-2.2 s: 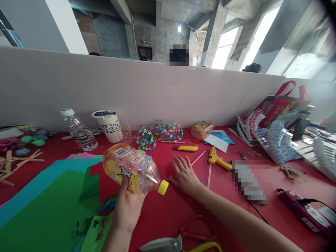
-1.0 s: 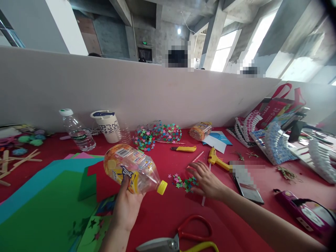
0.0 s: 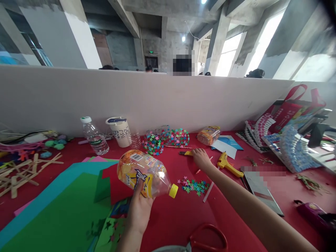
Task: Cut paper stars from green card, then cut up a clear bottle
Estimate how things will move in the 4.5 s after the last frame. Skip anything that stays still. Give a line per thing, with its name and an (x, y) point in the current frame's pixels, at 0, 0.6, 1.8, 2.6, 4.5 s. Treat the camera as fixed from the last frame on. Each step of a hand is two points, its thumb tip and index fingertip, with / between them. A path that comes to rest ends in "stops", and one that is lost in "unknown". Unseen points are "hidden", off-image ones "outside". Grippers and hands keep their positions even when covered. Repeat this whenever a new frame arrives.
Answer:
clear plastic bottle with yellow cap: (145, 174) (157, 180) (153, 176) (154, 177) hidden
yellow and black utility knife: (189, 153) (196, 175) (200, 170) (203, 177) (193, 190)
orange printed bottle label: (139, 174) (153, 173) (150, 170) (151, 171) hidden
left hand: (142, 180)/(145, 170) (150, 181)/(156, 175) (149, 182)/(153, 172) (149, 182)/(153, 173) unknown
right hand: (189, 154)/(189, 149) (195, 178)/(192, 182) (196, 174)/(197, 181) (197, 176)/(195, 182) (197, 200)/(193, 187)

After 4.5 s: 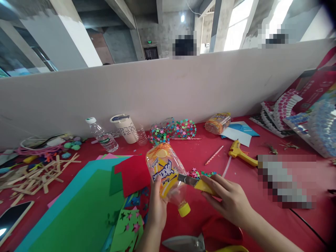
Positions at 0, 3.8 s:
right hand: (206, 193)/(201, 179) (201, 197)/(199, 185)

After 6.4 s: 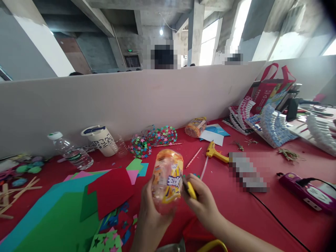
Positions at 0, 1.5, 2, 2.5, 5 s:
clear plastic bottle with yellow cap: (167, 179) (170, 186) (175, 186) (172, 195) (113, 194)
yellow and black utility knife: (190, 188) (189, 202) (197, 209) (196, 217) (237, 147)
orange printed bottle label: (171, 178) (170, 180) (176, 174) (172, 181) (199, 177)
left hand: (175, 201)/(154, 178) (159, 198)/(152, 187) (142, 193)/(151, 212) (145, 190)/(147, 202) (111, 224)/(134, 215)
right hand: (184, 195)/(192, 200) (176, 186)/(177, 183) (186, 180)/(182, 187) (184, 188)/(179, 194) (228, 157)/(227, 149)

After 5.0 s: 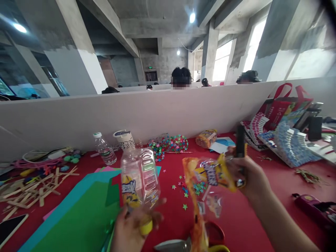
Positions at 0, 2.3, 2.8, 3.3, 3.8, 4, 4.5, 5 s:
clear plastic bottle with yellow cap: (140, 181) (162, 147) (159, 147) (157, 147) (163, 151) (168, 146) (172, 148) (156, 141)
yellow and black utility knife: (240, 154) (184, 163) (175, 165) (173, 164) (182, 155) (198, 146) (192, 151) (185, 158)
orange printed bottle label: (207, 176) (173, 177) (168, 184) (163, 190) (166, 199) (170, 197) (175, 197) (173, 184)
left hand: (139, 201)/(154, 200) (166, 163)/(158, 162) unknown
right hand: (232, 162)/(232, 155) (182, 168)/(177, 159) (175, 169)/(172, 161) (175, 168)/(173, 162) (185, 158)/(185, 155) (196, 148)/(197, 147) (183, 154)/(189, 156) (179, 167)/(182, 164)

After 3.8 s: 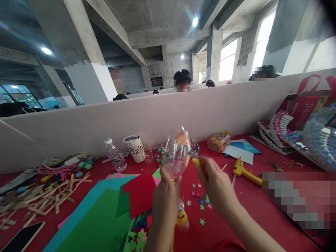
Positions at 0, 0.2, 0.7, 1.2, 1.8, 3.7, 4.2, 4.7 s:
clear plastic bottle with yellow cap: (175, 157) (180, 151) (185, 153) (167, 146) (163, 152) (226, 130) (231, 123) (223, 128)
yellow and black utility knife: (196, 162) (214, 151) (208, 157) (200, 164) (189, 177) (257, 165) (256, 154) (244, 152)
orange printed bottle label: (181, 213) (187, 211) (193, 212) (189, 196) (187, 202) hidden hidden hidden
left hand: (177, 177)/(166, 168) (182, 177)/(172, 168) (187, 177)/(179, 168) (168, 166)/(176, 175) (174, 168)/(185, 170) outside/(212, 249) unknown
right hand: (201, 165)/(200, 162) (212, 154)/(213, 151) (199, 161)/(205, 162) (194, 175)/(197, 171) (184, 182)/(184, 185) (243, 158)/(240, 159) (245, 145)/(242, 151) (235, 142)/(234, 150)

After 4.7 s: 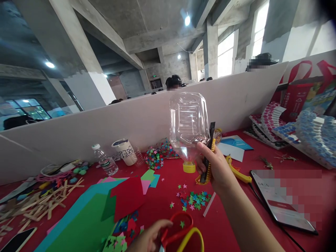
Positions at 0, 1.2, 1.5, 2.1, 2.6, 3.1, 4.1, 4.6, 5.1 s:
clear plastic bottle with yellow cap: (189, 128) (152, 193) (133, 184) (147, 189) (182, 188) (179, 192) (178, 197) (179, 197) (176, 201)
yellow and black utility knife: (208, 153) (178, 177) (179, 226) (184, 211) (208, 192) (207, 194) (206, 197) stops
red paper sheet: (128, 196) (128, 196) (128, 196) (128, 196) (128, 196) (126, 182) (121, 190) stops
stack of green and blue card sheets: (84, 221) (84, 221) (84, 221) (84, 221) (84, 221) (84, 221) outside outside outside
green card with star cutouts: (116, 244) (116, 244) (116, 244) (116, 244) (116, 244) (116, 244) outside outside outside
right hand: (198, 142)/(202, 150) (175, 195)/(174, 182) (174, 223)/(170, 220) (179, 207)/(178, 203) (200, 181)/(204, 190) (200, 183)/(203, 190) (198, 187)/(199, 191) (198, 188)/(199, 189) (196, 189)/(198, 193)

